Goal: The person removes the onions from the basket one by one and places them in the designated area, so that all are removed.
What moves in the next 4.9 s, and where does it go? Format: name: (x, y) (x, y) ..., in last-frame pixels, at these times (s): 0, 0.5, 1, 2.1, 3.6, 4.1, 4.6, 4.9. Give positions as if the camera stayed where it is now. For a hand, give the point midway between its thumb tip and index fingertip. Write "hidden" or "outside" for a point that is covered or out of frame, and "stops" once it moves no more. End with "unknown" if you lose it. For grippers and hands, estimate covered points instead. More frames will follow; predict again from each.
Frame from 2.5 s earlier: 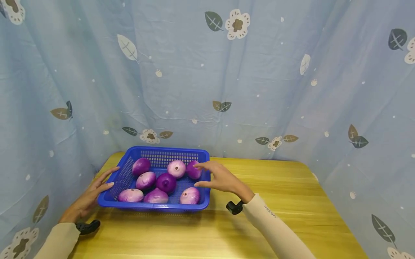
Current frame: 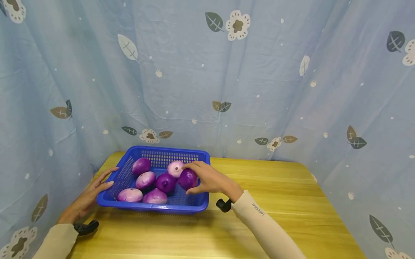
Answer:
purple onion: (188, 179) (198, 169) (212, 164) (229, 161) (233, 169) stops
right hand: (183, 182) (193, 169) (207, 165) (225, 161) (231, 167) (231, 166) (229, 155) (221, 153)

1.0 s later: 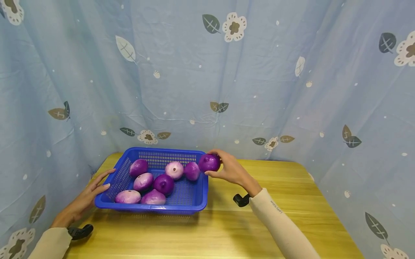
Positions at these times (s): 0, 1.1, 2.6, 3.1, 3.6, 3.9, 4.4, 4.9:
purple onion: (209, 163) (227, 161) (231, 169) stops
right hand: (205, 165) (223, 161) (229, 168) (229, 166) (227, 155) (219, 153) (200, 154) (181, 164)

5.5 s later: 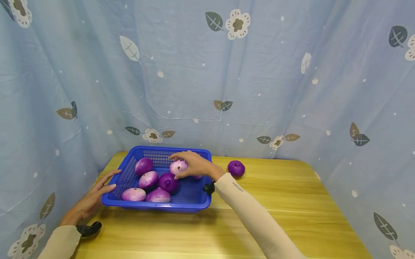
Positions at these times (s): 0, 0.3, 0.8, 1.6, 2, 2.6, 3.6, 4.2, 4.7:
dark purple onion: (169, 183) (169, 183) (169, 183) (168, 183) (168, 186) (170, 179) (187, 164) (205, 157) (222, 155)
right hand: (170, 169) (166, 176) (166, 184) (163, 186) (162, 189) (164, 182) (181, 164) (201, 158) (218, 154)

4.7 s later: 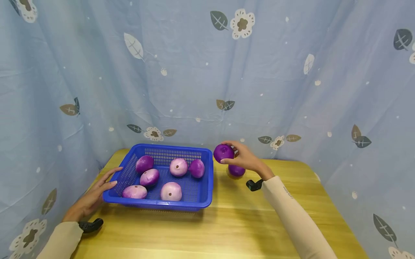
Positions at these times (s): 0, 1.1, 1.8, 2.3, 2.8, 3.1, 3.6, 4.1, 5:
dark purple onion: (224, 154) (251, 159) (256, 164) (257, 168) stops
right hand: (220, 153) (248, 158) (253, 162) (254, 166) (254, 166) (254, 167) (257, 159) (245, 151) (207, 151)

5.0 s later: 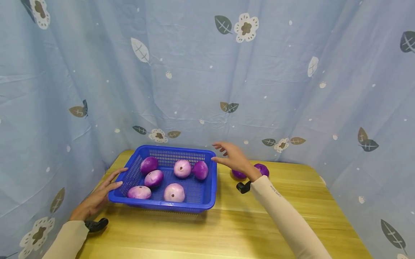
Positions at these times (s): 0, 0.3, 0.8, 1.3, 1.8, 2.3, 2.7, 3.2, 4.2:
purple onion: (200, 170) (200, 170) (200, 170) (200, 170) (199, 172) (198, 174) (195, 167) (197, 162) (213, 153)
right hand: (210, 152) (200, 154) (182, 156) (182, 163) (193, 171) (193, 176) (191, 168) (193, 162) (209, 153)

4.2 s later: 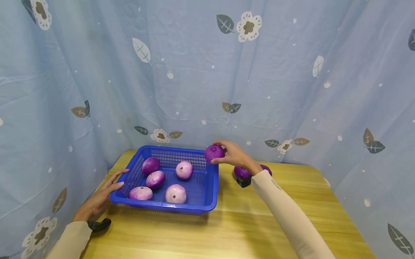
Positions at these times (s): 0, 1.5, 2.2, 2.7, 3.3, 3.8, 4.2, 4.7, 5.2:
purple onion: (215, 154) (254, 158) (276, 164) (284, 170) (285, 176) stops
right hand: (210, 154) (251, 157) (274, 162) (282, 169) (284, 173) (284, 175) (285, 171) (280, 158) (252, 149)

